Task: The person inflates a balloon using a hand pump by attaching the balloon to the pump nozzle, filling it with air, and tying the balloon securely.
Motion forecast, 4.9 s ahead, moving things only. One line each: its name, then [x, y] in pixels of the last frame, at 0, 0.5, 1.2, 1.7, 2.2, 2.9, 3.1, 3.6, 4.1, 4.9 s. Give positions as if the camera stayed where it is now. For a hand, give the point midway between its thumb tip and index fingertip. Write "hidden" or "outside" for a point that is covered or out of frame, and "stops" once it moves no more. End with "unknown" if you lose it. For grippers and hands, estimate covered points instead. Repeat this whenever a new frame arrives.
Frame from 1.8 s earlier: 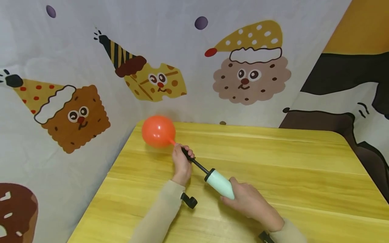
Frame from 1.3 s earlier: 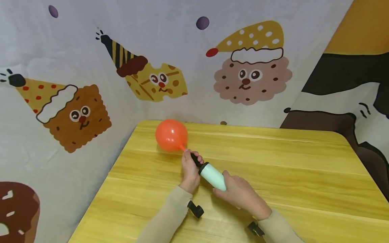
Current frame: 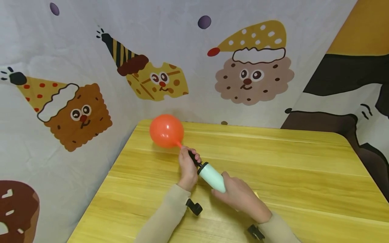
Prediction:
orange balloon: [167, 131] [156, 127] [165, 133] [169, 135] [174, 134] [171, 129] [172, 123] [191, 120] [194, 125] [210, 131]
mint green hand pump: [211, 175] [212, 177] [212, 178] [211, 175] [211, 174] [229, 176] [246, 169] [282, 166] [289, 168] [292, 170]
left hand: [188, 148] [176, 140] [185, 147] [189, 149] [189, 147] [185, 141] [187, 141] [191, 148] [193, 153] [207, 161]
right hand: [217, 188] [220, 190] [220, 190] [217, 187] [216, 185] [234, 187] [251, 180] [289, 174] [295, 178] [236, 159]

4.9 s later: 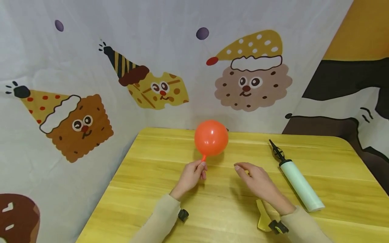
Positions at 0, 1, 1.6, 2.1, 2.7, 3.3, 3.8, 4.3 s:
orange balloon: [211, 138] [220, 144] [236, 134] [234, 133] [219, 147] [205, 155] [195, 157] [190, 156]
left hand: [208, 168] [222, 175] [225, 181] [230, 182] [223, 172] [226, 171] [216, 169] [209, 164]
right hand: [237, 165] [216, 167] [228, 155] [229, 155] [227, 170] [221, 177] [222, 177] [230, 178]

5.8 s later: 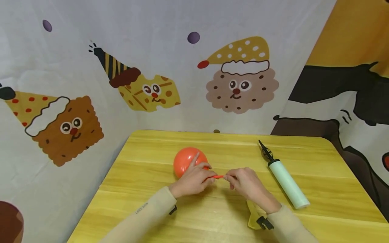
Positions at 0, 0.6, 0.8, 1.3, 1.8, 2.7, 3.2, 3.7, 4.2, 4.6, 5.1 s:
orange balloon: [190, 163] [179, 156] [177, 152] [192, 173] [204, 197] [212, 188] [211, 183] [204, 179] [200, 166] [203, 167] [209, 175]
left hand: [217, 180] [201, 161] [199, 158] [210, 165] [215, 165] [211, 147] [211, 150] [216, 154] [220, 160] [221, 159] [216, 156]
right hand: [226, 180] [240, 181] [242, 183] [239, 158] [231, 147] [224, 155] [221, 163] [218, 168] [217, 169] [217, 170] [227, 157]

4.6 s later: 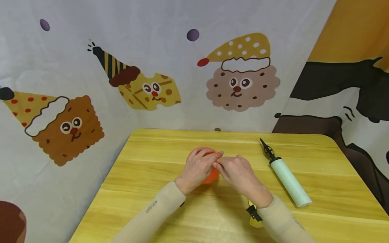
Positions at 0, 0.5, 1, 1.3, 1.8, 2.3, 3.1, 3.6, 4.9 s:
orange balloon: [204, 166] [210, 174] [210, 189] [208, 193] [208, 192] [209, 190] [210, 188] [210, 191] [220, 189]
left hand: [221, 158] [217, 155] [217, 160] [217, 165] [217, 166] [218, 162] [218, 160] [220, 163] [226, 158]
right hand: [218, 169] [228, 156] [218, 158] [217, 164] [218, 164] [218, 162] [219, 161] [224, 164] [231, 159]

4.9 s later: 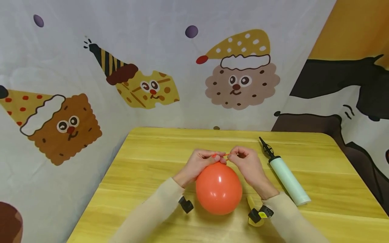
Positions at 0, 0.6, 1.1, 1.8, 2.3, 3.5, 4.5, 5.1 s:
orange balloon: [219, 188] [220, 187] [217, 189] [214, 190] [207, 195] [206, 196] [212, 185] [208, 172]
left hand: [225, 157] [222, 155] [221, 157] [219, 158] [220, 162] [219, 164] [217, 167] [218, 161]
right hand: [230, 158] [233, 155] [228, 158] [226, 159] [224, 160] [221, 160] stops

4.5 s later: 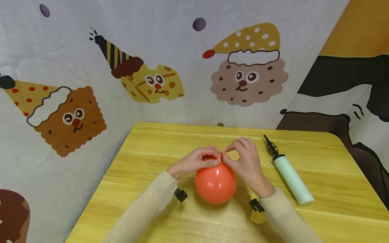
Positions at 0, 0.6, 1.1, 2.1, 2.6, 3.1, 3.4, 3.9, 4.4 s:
orange balloon: [216, 182] [212, 169] [208, 168] [207, 170] [207, 171] [206, 169] [206, 170] [209, 170] [205, 166]
left hand: [222, 164] [222, 158] [219, 158] [216, 160] [216, 161] [215, 164] stops
right hand: [227, 154] [225, 154] [225, 158] [220, 160] [220, 161] stops

